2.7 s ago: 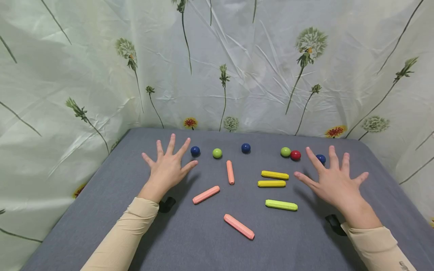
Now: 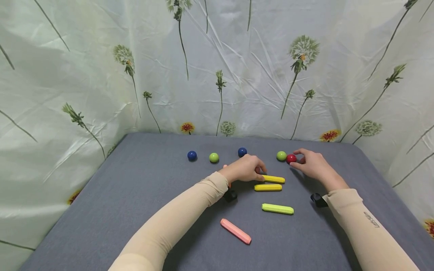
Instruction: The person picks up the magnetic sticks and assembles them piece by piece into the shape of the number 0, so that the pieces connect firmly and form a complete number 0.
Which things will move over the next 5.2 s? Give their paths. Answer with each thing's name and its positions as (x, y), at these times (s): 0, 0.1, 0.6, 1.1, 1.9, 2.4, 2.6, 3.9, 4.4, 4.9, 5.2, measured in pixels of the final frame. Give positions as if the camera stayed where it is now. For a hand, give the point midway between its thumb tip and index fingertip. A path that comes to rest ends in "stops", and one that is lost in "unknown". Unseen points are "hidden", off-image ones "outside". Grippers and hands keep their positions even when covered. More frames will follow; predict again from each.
yellow magnetic stick: (272, 178) (272, 179) (272, 179) (272, 179) (268, 174) (260, 165) stops
red magnetic ball: (292, 159) (292, 159) (291, 158) (291, 159) (293, 162) (289, 165) (285, 167) (276, 166) stops
left hand: (265, 178) (265, 178) (264, 181) (264, 181) (261, 176) (253, 168) (252, 167) (253, 166) (253, 165) (251, 163) (246, 159)
right hand: (292, 160) (292, 160) (292, 159) (291, 160) (293, 163) (289, 167) (284, 169) (273, 168) stops

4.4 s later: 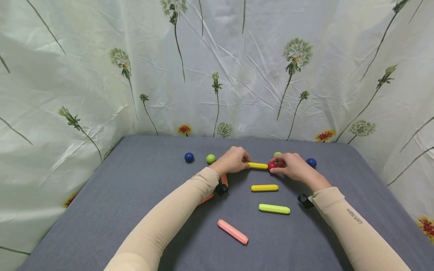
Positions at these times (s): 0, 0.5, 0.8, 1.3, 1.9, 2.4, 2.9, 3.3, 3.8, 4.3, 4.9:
green magnetic ball: (211, 159) (211, 159) (211, 159) (211, 159) (211, 159) (211, 158) (212, 158) (214, 156) (223, 158) (230, 161) (235, 164)
left hand: (250, 165) (247, 163) (243, 159) (226, 152) (215, 157) (214, 160) (214, 160) (216, 158) (226, 159) (233, 164) (239, 167)

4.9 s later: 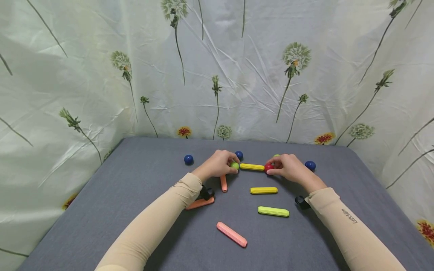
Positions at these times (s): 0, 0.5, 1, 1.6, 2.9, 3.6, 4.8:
left hand: (238, 169) (239, 169) (239, 170) (234, 167) (221, 171) (222, 174) (225, 180)
right hand: (266, 171) (266, 170) (265, 171) (265, 170) (244, 166) (234, 168) (234, 167)

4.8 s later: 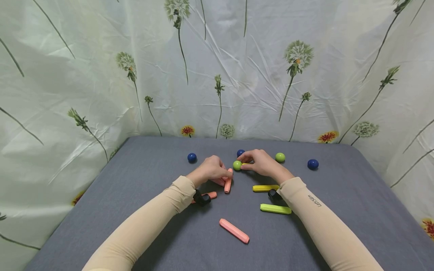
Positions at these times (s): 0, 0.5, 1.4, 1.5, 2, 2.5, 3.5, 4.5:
left hand: (227, 178) (233, 179) (236, 178) (236, 178) (236, 178) (231, 172) (191, 152) (190, 157)

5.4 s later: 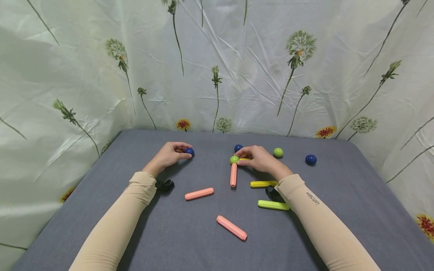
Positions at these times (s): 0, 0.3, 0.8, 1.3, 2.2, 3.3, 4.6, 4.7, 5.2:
blue magnetic ball: (190, 153) (190, 153) (198, 157) (207, 164) (222, 192) (228, 195) stops
left hand: (189, 152) (190, 153) (200, 159) (207, 166) (221, 193) (227, 198) stops
right hand: (234, 161) (234, 161) (234, 161) (234, 161) (234, 161) (234, 161) (234, 163) (235, 164) (238, 194)

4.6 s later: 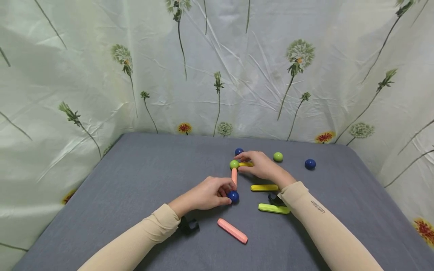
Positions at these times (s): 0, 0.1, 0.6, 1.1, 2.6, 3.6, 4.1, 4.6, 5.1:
pink magnetic stick: (233, 230) (233, 230) (233, 230) (233, 230) (235, 228) (234, 221) stops
right hand: (235, 166) (236, 167) (239, 196) (233, 226) (234, 233) (231, 226) (231, 223) stops

